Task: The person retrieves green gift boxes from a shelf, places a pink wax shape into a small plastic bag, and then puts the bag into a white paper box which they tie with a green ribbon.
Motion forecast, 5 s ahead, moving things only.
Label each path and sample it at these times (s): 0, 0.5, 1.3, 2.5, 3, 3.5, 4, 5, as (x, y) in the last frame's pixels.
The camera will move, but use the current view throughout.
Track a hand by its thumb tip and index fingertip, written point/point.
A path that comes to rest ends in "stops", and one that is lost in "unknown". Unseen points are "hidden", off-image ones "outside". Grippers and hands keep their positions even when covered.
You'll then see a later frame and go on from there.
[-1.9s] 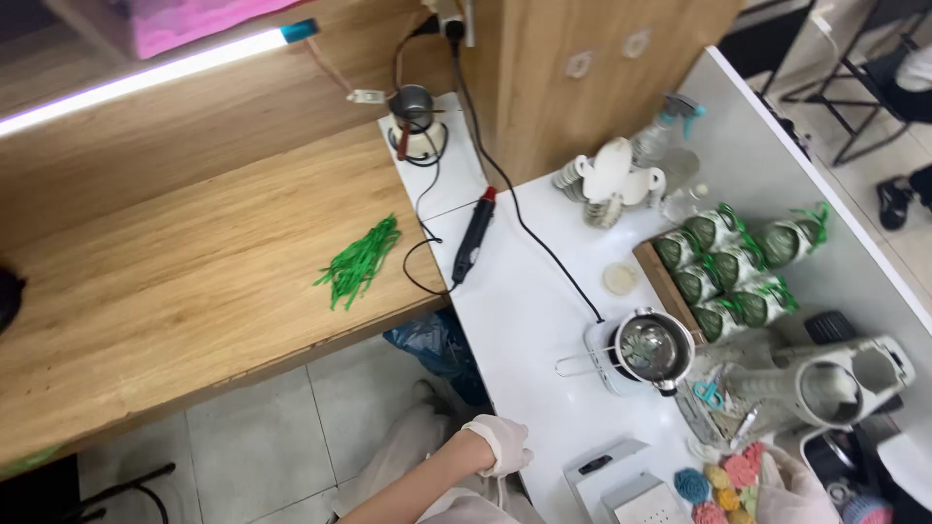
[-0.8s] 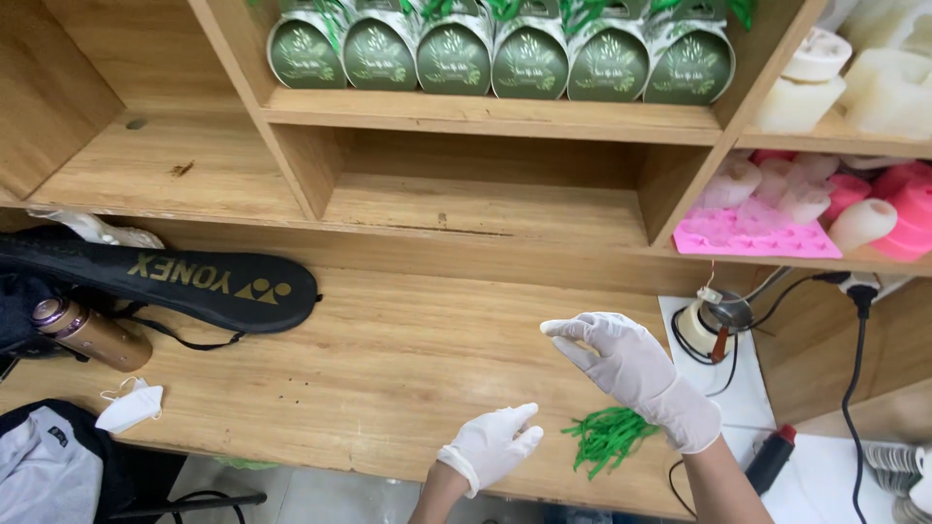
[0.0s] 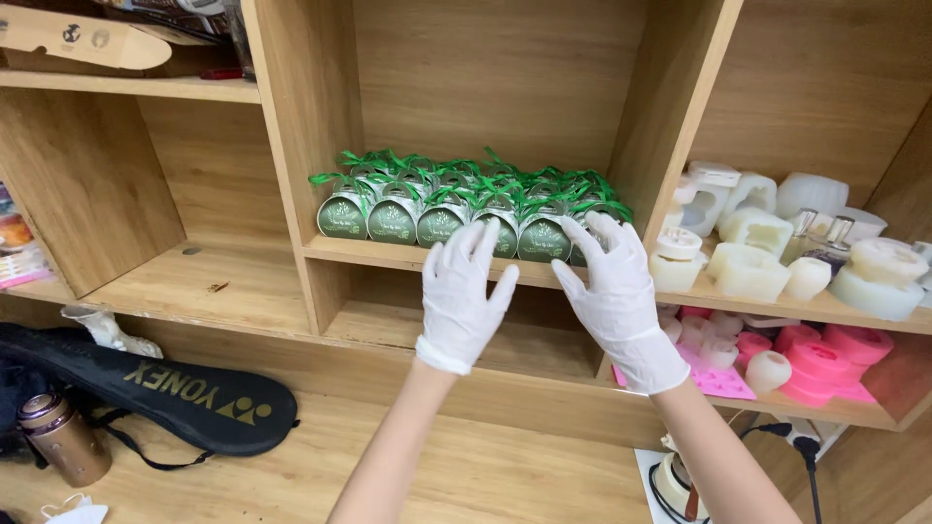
green and white paper gift box: (438, 223) (439, 201) (443, 214) hidden outside outside outside outside
green and white paper gift box: (498, 230) (495, 212) (492, 217) outside outside outside outside outside
green and white paper gift box: (543, 236) (539, 215) (539, 220) outside outside outside outside outside
green and white paper gift box: (594, 233) (586, 213) (587, 217) hidden hidden outside outside outside
green ribbon: (449, 195) hidden hidden hidden hidden hidden outside outside
green ribbon: (499, 198) (499, 171) (502, 179) outside outside outside outside outside
left hand: (515, 270)/(494, 222) (490, 184)/(484, 177) (494, 185)/(483, 179) outside outside outside outside outside
right hand: (557, 265)/(569, 219) (542, 188)/(553, 178) (541, 191)/(554, 182) outside outside outside outside outside

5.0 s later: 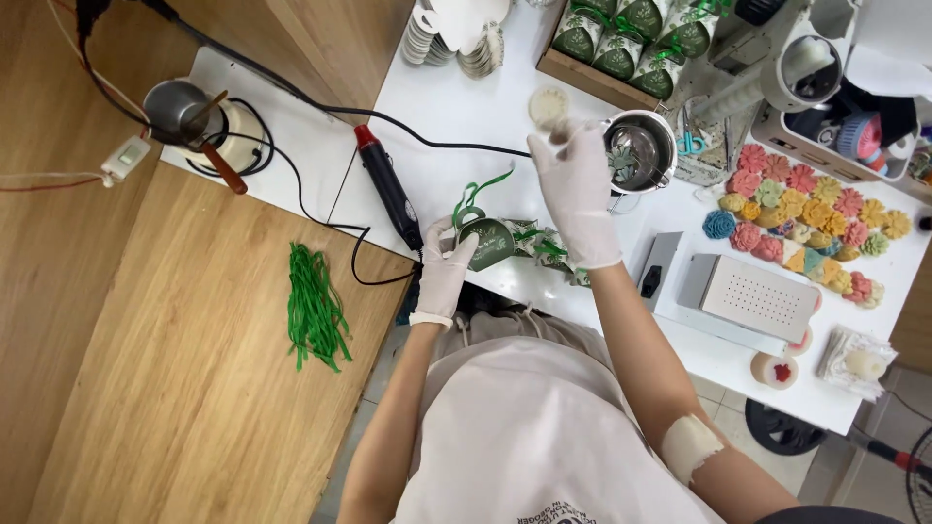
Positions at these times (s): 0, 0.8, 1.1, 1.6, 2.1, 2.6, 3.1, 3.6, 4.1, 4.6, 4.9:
green and white paper gift box: (485, 240) (450, 289) (451, 321) (422, 340) (348, 367) (298, 409) outside (234, 522) (276, 419) (413, 302) (476, 270)
green ribbon: (475, 196) (422, 256) (428, 301) (398, 324) (324, 351) (302, 336) (283, 430) (263, 334) hidden hidden hidden
left hand: (475, 240)/(458, 218) (475, 298)/(428, 259) (474, 327)/(429, 296) (445, 337)/(395, 321) (379, 361)/(319, 347) (319, 408)/(270, 406) outside (254, 511)/outside (302, 419)/(236, 425) (432, 320)/(382, 284) (473, 286)/(456, 272)
right hand: (522, 146)/(539, 141) (449, 269)/(450, 261) (449, 296)/(450, 291) (430, 307)/(430, 302) (349, 341)/(347, 334) (319, 302)/(326, 297) (293, 437)/(297, 425) (258, 317)/(266, 300) (286, 378)/(268, 356) (433, 306)/(425, 297) (479, 285)/(473, 274)

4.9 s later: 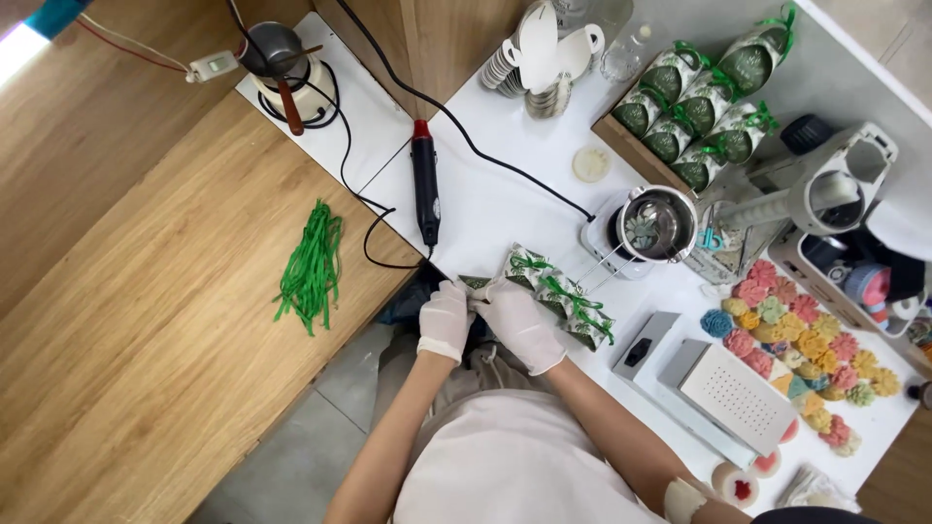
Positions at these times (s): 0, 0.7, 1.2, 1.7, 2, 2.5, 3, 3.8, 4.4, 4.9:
green and white paper gift box: (473, 291) (489, 233) (505, 218) (507, 218) (504, 217) (516, 217) (519, 209) (506, 233) (510, 238) (519, 234)
left hand: (465, 307)/(454, 290) (496, 249)/(483, 227) (518, 229)/(503, 214) (509, 214)/(508, 211) (510, 205)/(505, 207) (512, 202)/(507, 203) (514, 198)/(514, 188) (511, 233)/(504, 220) (504, 233)/(502, 226) (529, 253)/(512, 202)
right hand: (472, 304)/(470, 293) (499, 237)/(497, 232) (514, 212)/(520, 211) (520, 208)/(523, 204) (518, 208)/(524, 208) (523, 205)/(535, 200) (542, 225)/(543, 223) (532, 223)/(532, 219) (523, 231)/(536, 218) (566, 227)/(557, 213)

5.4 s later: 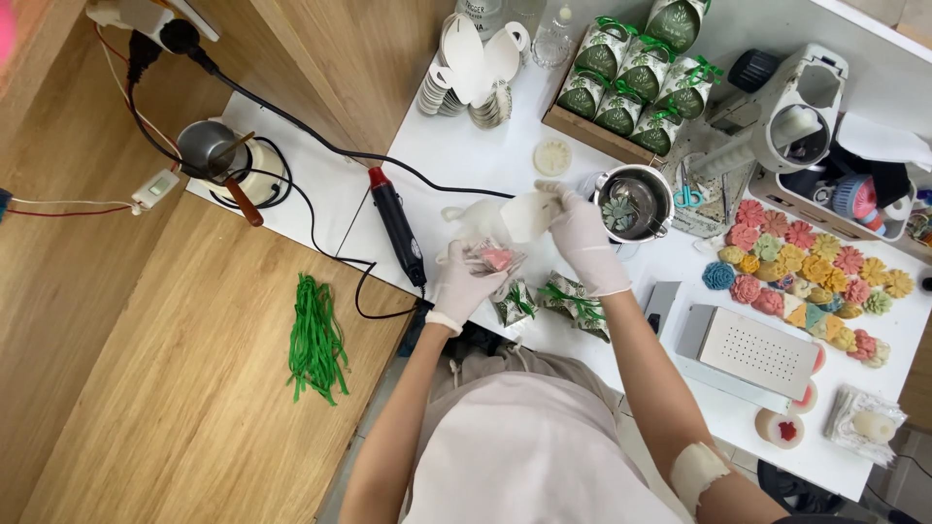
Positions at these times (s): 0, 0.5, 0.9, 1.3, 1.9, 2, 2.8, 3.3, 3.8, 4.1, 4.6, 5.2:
green and white paper gift box: (505, 220) (491, 39) (475, 77) stops
small printed plastic bag: (494, 259) (426, 296) (405, 296) (416, 317) (434, 353) (432, 353) (625, 410) (630, 356) (629, 376) (645, 379) (667, 380) (563, 330)
pink wax shape: (497, 258) (431, 293) (411, 290) (424, 314) hidden hidden hidden hidden hidden hidden (617, 328) (535, 302)
left hand: (503, 276)/(477, 245) (438, 318)/(405, 272) (427, 321)/(372, 274) (388, 307)/(393, 275) (425, 352)/(407, 308) (428, 356)/(406, 311) (610, 378)/(627, 373) (624, 358)/(624, 335) (614, 375)/(616, 350) (611, 352)/(612, 346) (637, 347)/(647, 306) (555, 331)/(545, 268)
right hand: (553, 201)/(540, 185) (561, 38)/(549, 23) (500, 86)/(505, 69) (438, 280)/(420, 259) (448, 378)/(440, 335) (450, 381)/(442, 337) (657, 438)/(652, 438) (658, 400)/(680, 374) (678, 395)/(678, 379) (694, 408)/(703, 396) (690, 417)/(717, 415) (595, 359)/(593, 340)

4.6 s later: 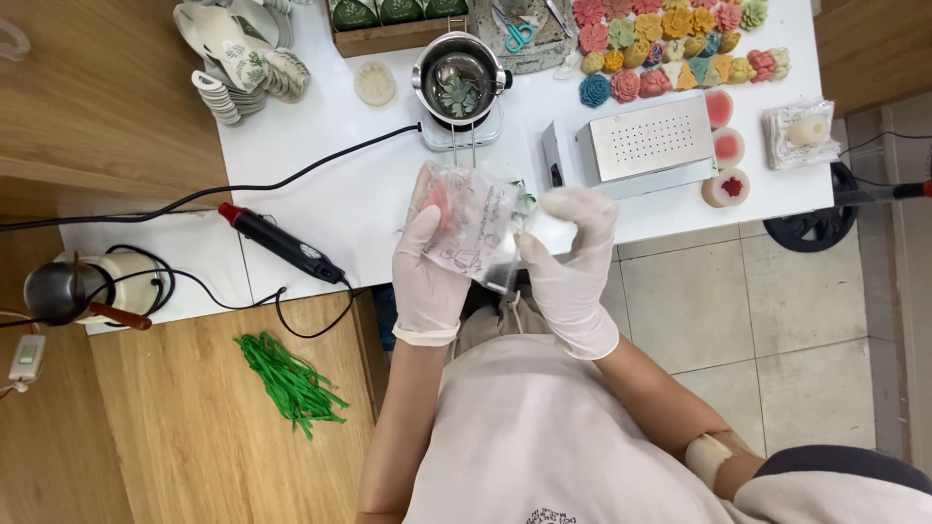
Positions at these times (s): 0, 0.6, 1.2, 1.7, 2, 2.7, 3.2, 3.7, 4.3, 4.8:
small printed plastic bag: (473, 223) (377, 239) (304, 306) (319, 314) (333, 302) (415, 250) (393, 242) (348, 274) (350, 284) (369, 172)
pink wax shape: (438, 204) (334, 234) (269, 315) (338, 303) (413, 282) (607, 136) (593, 149) stops
left hand: (432, 212)/(434, 168) (325, 251)/(298, 199) (215, 346)/(194, 305) (223, 381)/(201, 318) (245, 350)/(233, 290) (339, 252)/(344, 207) (333, 262)/(315, 230) (297, 300)/(287, 277) (293, 302)/(306, 290) (344, 271)/(328, 265)
right hand: (506, 241)/(513, 224) (437, 244)/(423, 230) (356, 297)/(340, 285) (352, 306)/(336, 304) (422, 272)/(413, 268) (624, 135)/(630, 128) (430, 236)/(429, 236) (361, 249)/(358, 242) (340, 254)/(346, 252) (371, 137)/(374, 142)

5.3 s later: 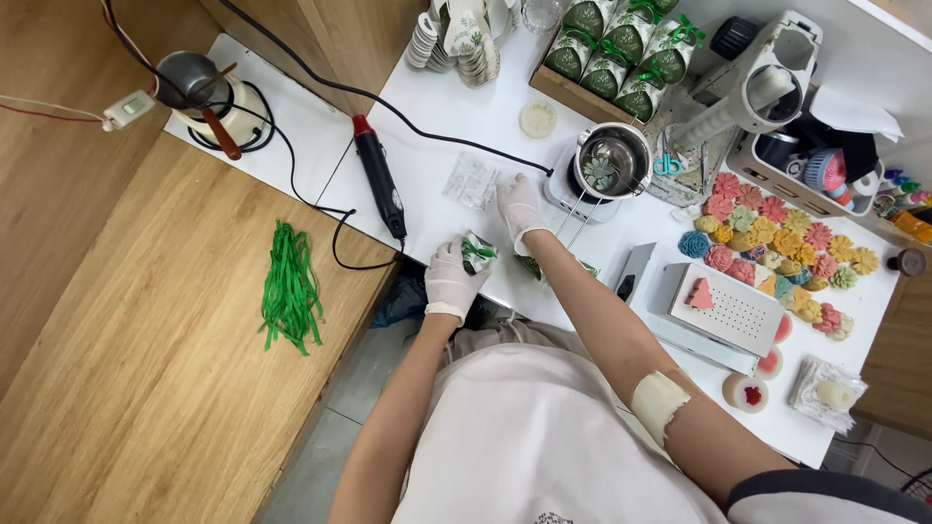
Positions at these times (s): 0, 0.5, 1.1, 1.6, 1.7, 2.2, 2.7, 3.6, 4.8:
green and white paper gift box: (475, 253) (460, 248) (470, 259) (469, 270) (468, 272) (446, 283) (415, 311) (355, 386) (293, 493)
green ribbon: (479, 250) (455, 242) (471, 255) (463, 251) (463, 252) (438, 265) (402, 293) (337, 367) (257, 406)
left hand: (489, 275)/(461, 233) (477, 266)/(445, 220) (481, 281)/(454, 240) (486, 284)/(462, 247) (485, 286)/(463, 251) (460, 297)/(437, 265) (430, 324)/(402, 297) (358, 398)/(319, 377) (285, 508)/(249, 503)
right hand: (501, 185)/(515, 176) (456, 243)/(460, 234) (500, 245)/(505, 244) (476, 265)/(479, 251) (473, 263)/(477, 251) (451, 270)/(452, 263) (413, 297)/(417, 293) (349, 333)/(350, 333) (249, 389)/(255, 379)

